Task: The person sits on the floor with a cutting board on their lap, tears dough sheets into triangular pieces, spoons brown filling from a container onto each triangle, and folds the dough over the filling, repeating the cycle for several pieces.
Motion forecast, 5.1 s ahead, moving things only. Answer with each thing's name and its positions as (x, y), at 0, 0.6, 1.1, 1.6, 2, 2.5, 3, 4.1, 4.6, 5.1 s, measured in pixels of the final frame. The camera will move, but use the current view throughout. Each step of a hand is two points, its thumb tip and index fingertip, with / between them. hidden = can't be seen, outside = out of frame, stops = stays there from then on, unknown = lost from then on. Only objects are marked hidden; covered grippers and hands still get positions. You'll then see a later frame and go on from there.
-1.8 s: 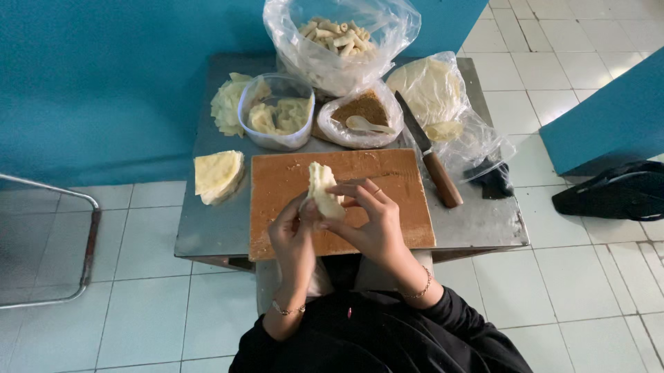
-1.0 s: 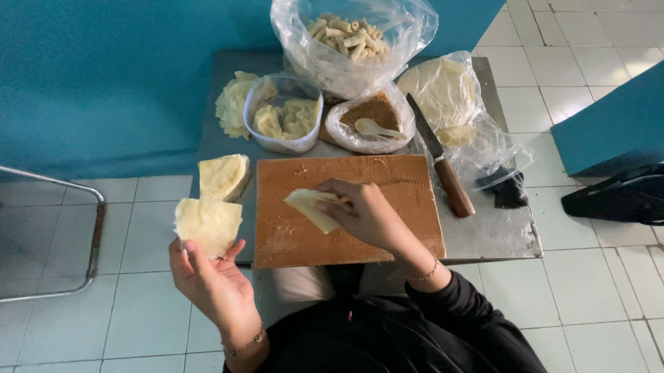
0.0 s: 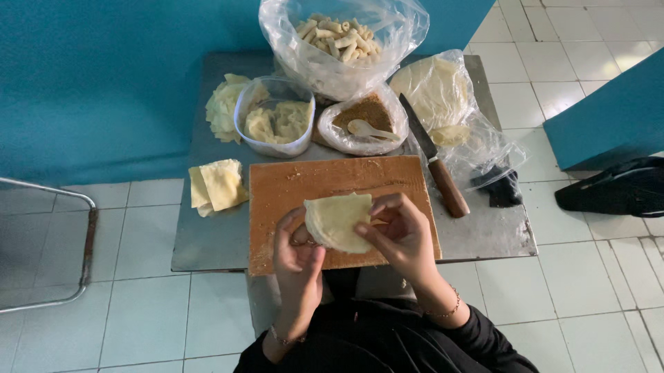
thin stack of pale dough sheets: (338, 221) (332, 222) (331, 222) (333, 226) (326, 229) (334, 229) (330, 232) (330, 238) (323, 239) (304, 233)
triangular dough wrapper: hidden hidden hidden hidden hidden hidden hidden hidden (353, 223) (430, 202)
left hand: (324, 242)/(301, 206) (330, 249)/(325, 233) (333, 253)/(339, 233) (333, 250)/(296, 214) (324, 247)/(301, 221) (329, 252)/(318, 228) (327, 248)/(304, 222) (331, 249)/(321, 244) (304, 240)/(293, 244) (285, 230)/(279, 226)
right hand: (358, 226)/(370, 210) (341, 247)/(350, 228) (346, 240)/(348, 225) (343, 238)/(346, 232) (338, 245)/(343, 230) (341, 245)/(345, 238) (348, 232)/(348, 226) (346, 251)/(345, 238) (362, 232)/(354, 224) (430, 206)/(426, 204)

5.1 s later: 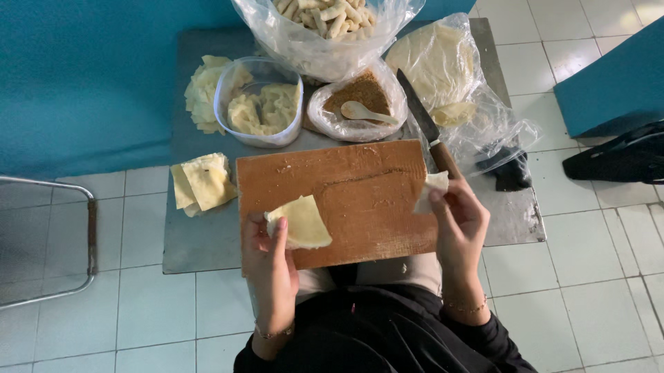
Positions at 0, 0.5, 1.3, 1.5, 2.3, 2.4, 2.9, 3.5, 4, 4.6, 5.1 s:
thin stack of pale dough sheets: (301, 224) (327, 219) (338, 217) (337, 221) (341, 229) (342, 229) (274, 229) (258, 226) stops
triangular dough wrapper: (432, 191) (388, 205) stops
triangular dough wrapper: hidden hidden hidden hidden hidden hidden (399, 188) (336, 214) (345, 221) (355, 227) (358, 228)
left hand: (281, 221)/(275, 217) (319, 232)/(312, 225) (334, 242)/(325, 217) (333, 245)/(323, 213) (319, 240)/(301, 219) (317, 242)/(299, 221) (269, 232)/(260, 224) (306, 231)/(319, 203) (332, 245)/(333, 212) (339, 251)/(340, 234) (339, 253)/(340, 250)
right hand: (432, 189)/(427, 187) (340, 251)/(340, 234) (347, 236)/(345, 225) (343, 246)/(348, 228) (371, 210)/(367, 213) (376, 206)/(369, 206) (424, 180)/(415, 175) (340, 248)/(334, 236) (346, 243)/(343, 236) (351, 249)/(348, 245) (353, 247)/(350, 245)

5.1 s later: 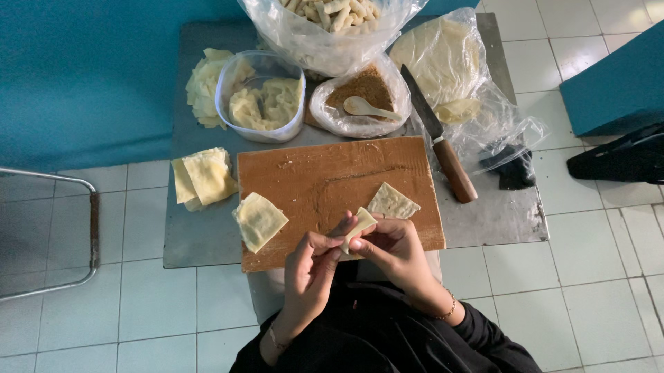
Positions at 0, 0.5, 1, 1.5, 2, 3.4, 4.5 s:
triangular dough wrapper: (359, 225) (357, 224) (348, 226) (339, 247) (340, 247) (335, 232) (336, 237)

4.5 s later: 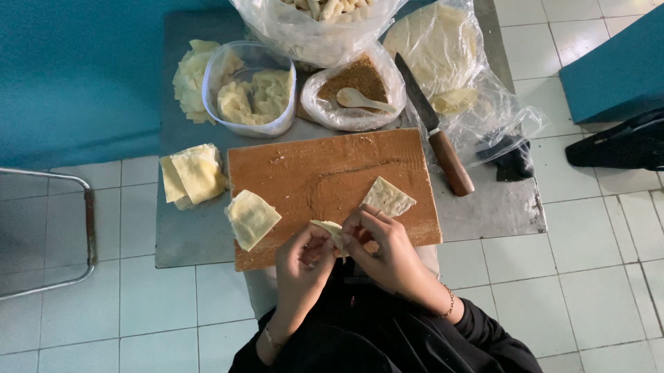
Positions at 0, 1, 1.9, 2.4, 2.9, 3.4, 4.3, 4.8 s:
triangular dough wrapper: (332, 232) (327, 220) (330, 224) (332, 228) (328, 227) (314, 233) (330, 221) (330, 221)
triangular dough wrapper: hidden hidden hidden hidden (357, 220) (368, 217) (421, 184) (351, 185)
left hand: (332, 243)/(333, 244) (345, 241)/(335, 234) (329, 236)/(323, 230) (321, 239)/(316, 236) (305, 235)/(303, 236) (285, 234)/(294, 219) (316, 212)/(312, 209) (314, 210)/(300, 204)
right hand: (347, 239)/(346, 233) (346, 243)/(341, 227) (348, 227)/(348, 216) (353, 228)/(348, 220) (375, 212)/(367, 204) (392, 204)/(385, 197) (441, 185)/(441, 169) (340, 179)/(336, 168)

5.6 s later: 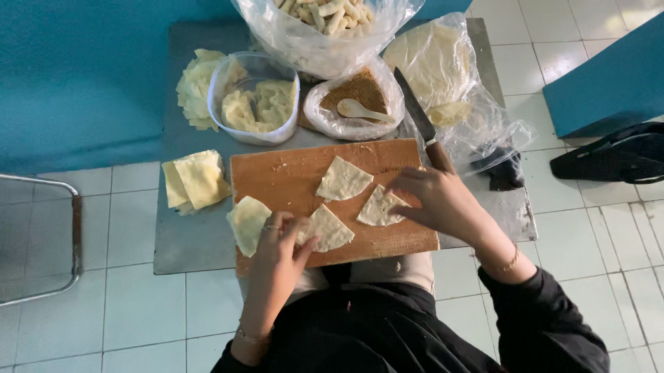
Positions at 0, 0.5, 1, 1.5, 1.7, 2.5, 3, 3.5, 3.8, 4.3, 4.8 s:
thin stack of pale dough sheets: (248, 223) (255, 221) (252, 218) (254, 219) (253, 220) (259, 220) (280, 206) (315, 203) (325, 199) (327, 201) (324, 216)
triangular dough wrapper: (381, 207) (379, 207) (395, 224) (386, 232) stops
triangular dough wrapper: (343, 180) (343, 180) (343, 180) (343, 180) (341, 179) (389, 180) (387, 182) (386, 175) stops
left hand: (316, 238)/(305, 222) (254, 242)/(240, 230) (306, 242)/(300, 231) (265, 232)/(251, 224) (243, 229)/(219, 224) (245, 218)/(234, 217) (267, 213)/(261, 193) (306, 223)/(294, 194) (325, 229)/(309, 197) (329, 232)/(310, 200) (306, 228)/(295, 199)
right hand: (392, 210)/(390, 191) (402, 221)/(398, 214) (397, 219)/(402, 201) (376, 171)/(385, 169) (365, 181)/(375, 174) (413, 175)/(424, 170) (385, 163)/(387, 154) (350, 208)/(347, 196) (326, 225)/(329, 206) (334, 226)/(331, 215) (344, 202)/(340, 201)

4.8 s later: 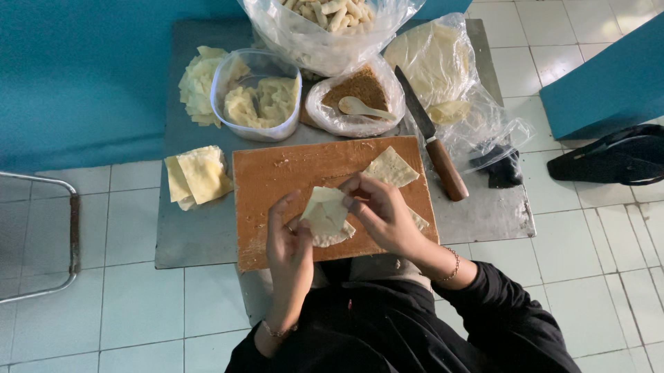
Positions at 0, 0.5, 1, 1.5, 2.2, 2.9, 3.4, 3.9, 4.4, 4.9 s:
thin stack of pale dough sheets: (325, 212) (311, 206) (269, 217) (293, 200) (273, 198) (282, 195) stops
triangular dough wrapper: hidden (355, 175) (333, 160) (329, 172) (329, 172) (329, 172) (329, 172) (329, 172) (329, 172) hidden
small pale dough scrap: hidden hidden hidden hidden hidden hidden hidden hidden (281, 146) (289, 181)
left hand: (306, 225)/(296, 196) (289, 220)/(281, 200) (262, 226)/(238, 206) (281, 203)/(262, 182) (244, 201)/(236, 182) (304, 215)/(283, 191) (303, 211)/(276, 188) (302, 212)/(274, 189) (297, 218)/(289, 198) (302, 220)/(292, 200)
right hand: (344, 200)/(340, 198) (389, 160)/(384, 161) (348, 182)/(343, 172) (319, 198)/(307, 187) (294, 200)/(288, 168) (275, 100)/(257, 85) (261, 94)/(249, 59) (257, 86)/(253, 47) (283, 117)/(282, 111) (317, 191)/(291, 171)

